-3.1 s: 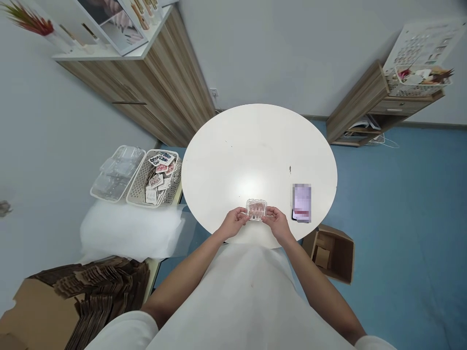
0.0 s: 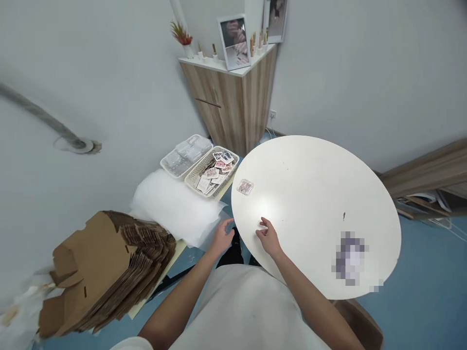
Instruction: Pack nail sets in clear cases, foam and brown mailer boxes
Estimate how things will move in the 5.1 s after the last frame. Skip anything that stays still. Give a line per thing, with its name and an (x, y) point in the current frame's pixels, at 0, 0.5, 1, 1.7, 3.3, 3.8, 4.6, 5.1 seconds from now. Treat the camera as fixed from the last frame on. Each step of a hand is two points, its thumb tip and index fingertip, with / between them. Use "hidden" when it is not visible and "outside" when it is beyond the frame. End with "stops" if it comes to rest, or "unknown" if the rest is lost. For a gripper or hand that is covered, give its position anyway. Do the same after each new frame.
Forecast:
white foam sheet: (175, 206) (175, 206) (175, 206) (171, 204) (192, 215) (249, 215) (292, 222) (293, 222)
left hand: (233, 230)/(235, 224) (208, 246)/(211, 243) (190, 251)/(190, 246) (192, 208)/(189, 210) (189, 218)/(186, 217) (234, 229)/(226, 216) (273, 224)/(269, 211) (273, 219)/(269, 207)
right hand: (258, 231)/(261, 218) (235, 237)/(235, 225) (205, 246)/(206, 238) (195, 213)/(194, 203) (196, 208)/(189, 206) (268, 230)/(267, 221) (308, 244)/(312, 231) (305, 242)/(312, 229)

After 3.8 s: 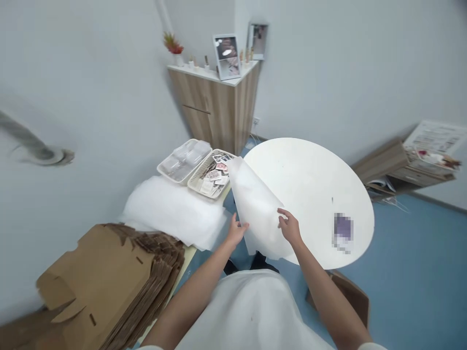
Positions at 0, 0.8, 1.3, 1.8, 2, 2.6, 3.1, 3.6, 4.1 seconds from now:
clear plastic case with pink nail set: (249, 185) (249, 185) (249, 185) (249, 185) (249, 185) (248, 186) (276, 207) (294, 223) (288, 223)
white foam sheet: (258, 209) (294, 211) stops
left hand: (248, 223)/(236, 213) (279, 215)/(273, 204) (278, 211)/(272, 201) (279, 226)/(281, 218) (274, 222)/(276, 213) (244, 195)/(241, 185) (266, 215)/(271, 207) (287, 230)/(291, 225) (281, 238)/(283, 229)
right hand: (281, 217)/(277, 211) (310, 227)/(311, 216) (307, 227)/(310, 215) (303, 230)/(301, 222) (300, 227)/(299, 218) (249, 199)/(254, 191) (277, 222)/(280, 212) (301, 240)/(299, 228) (292, 253)/(290, 242)

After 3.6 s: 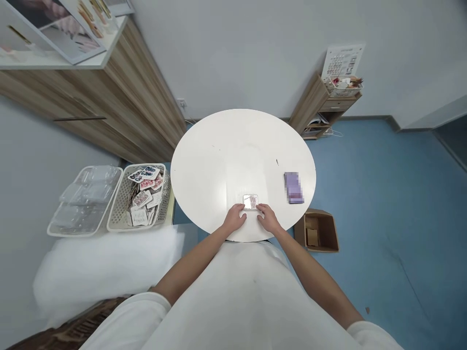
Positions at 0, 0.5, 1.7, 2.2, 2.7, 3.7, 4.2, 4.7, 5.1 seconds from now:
white foam sheet: (247, 186) (247, 186) (245, 197) (244, 194) (244, 195) (242, 199) stops
left hand: (244, 215)/(247, 207) (241, 226)/(241, 216) (226, 210)/(226, 209) (226, 208)/(230, 201) (239, 218)/(243, 207) (236, 207)/(236, 206) (226, 203)/(223, 204) (239, 214)/(241, 200) (238, 218)/(241, 205)
right hand: (259, 216)/(255, 206) (256, 233)/(251, 223) (266, 211)/(265, 216) (263, 207)/(262, 202) (253, 213)/(250, 208) (248, 203)/(248, 206) (257, 199)/(256, 195) (246, 215)/(244, 205) (247, 218)/(245, 208)

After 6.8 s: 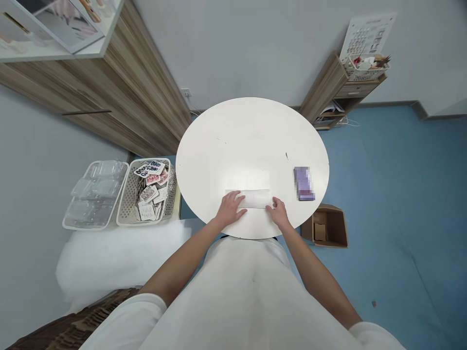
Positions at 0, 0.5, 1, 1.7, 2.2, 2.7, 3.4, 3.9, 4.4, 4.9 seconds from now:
left hand: (245, 210)/(244, 197) (256, 220)/(258, 201) (255, 221)/(257, 202) (255, 221)/(258, 202) (256, 222)/(258, 201) (254, 219)/(256, 201) (247, 216)/(242, 200) (238, 205)/(223, 202) (240, 206)/(238, 209) (250, 218)/(251, 213)
right hand: (267, 206)/(273, 198) (262, 200)/(265, 195) (262, 197)/(268, 192) (264, 204)/(275, 197) (263, 197)/(264, 196) (260, 200)/(258, 198) (258, 209)/(258, 193) (254, 211)/(254, 195) (254, 212)/(254, 196) (253, 209)/(251, 199)

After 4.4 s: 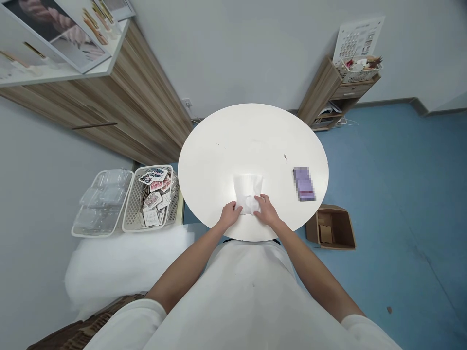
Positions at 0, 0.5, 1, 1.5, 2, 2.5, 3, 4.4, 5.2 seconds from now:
white foam sheet: (247, 194) (248, 194) (248, 193) (252, 198) (256, 203) (256, 201) (254, 202) (192, 184) (190, 182)
left hand: (241, 208)/(239, 211) (252, 220)/(253, 215) (249, 215)/(251, 204) (253, 220)/(253, 204) (252, 214)/(252, 211) (251, 206)/(246, 200) (249, 212)/(244, 204) (192, 195)/(185, 187) (194, 207)/(185, 202)
right hand: (256, 213)/(255, 198) (254, 211)/(252, 201) (253, 210)/(254, 198) (256, 222)/(251, 204) (261, 210)/(260, 214) (266, 201)/(267, 192) (264, 213)/(265, 202) (191, 192)/(198, 180) (213, 200)/(215, 188)

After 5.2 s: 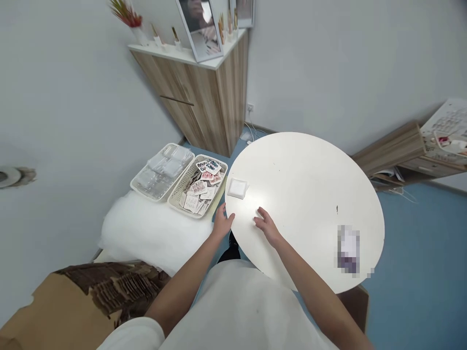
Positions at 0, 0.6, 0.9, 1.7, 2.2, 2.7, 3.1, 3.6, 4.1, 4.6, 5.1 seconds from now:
flat brown mailer box: (58, 317) (58, 317) (58, 317) (94, 314) (98, 310) (93, 306) (91, 310) (108, 303) (121, 291) (151, 278) (227, 245)
left hand: (233, 213)/(225, 203) (243, 261)/(239, 251) (222, 274)/(218, 261) outside outside outside outside outside outside outside (182, 309)/(174, 287)
right hand: (257, 219)/(260, 206) (258, 248)/(254, 242) (239, 260)/(236, 252) (108, 331)/(110, 301) (99, 313)/(101, 304) outside outside/(82, 319) (110, 339)/(95, 316) (133, 311)/(124, 287) (156, 301)/(151, 275) (271, 276)/(262, 263)

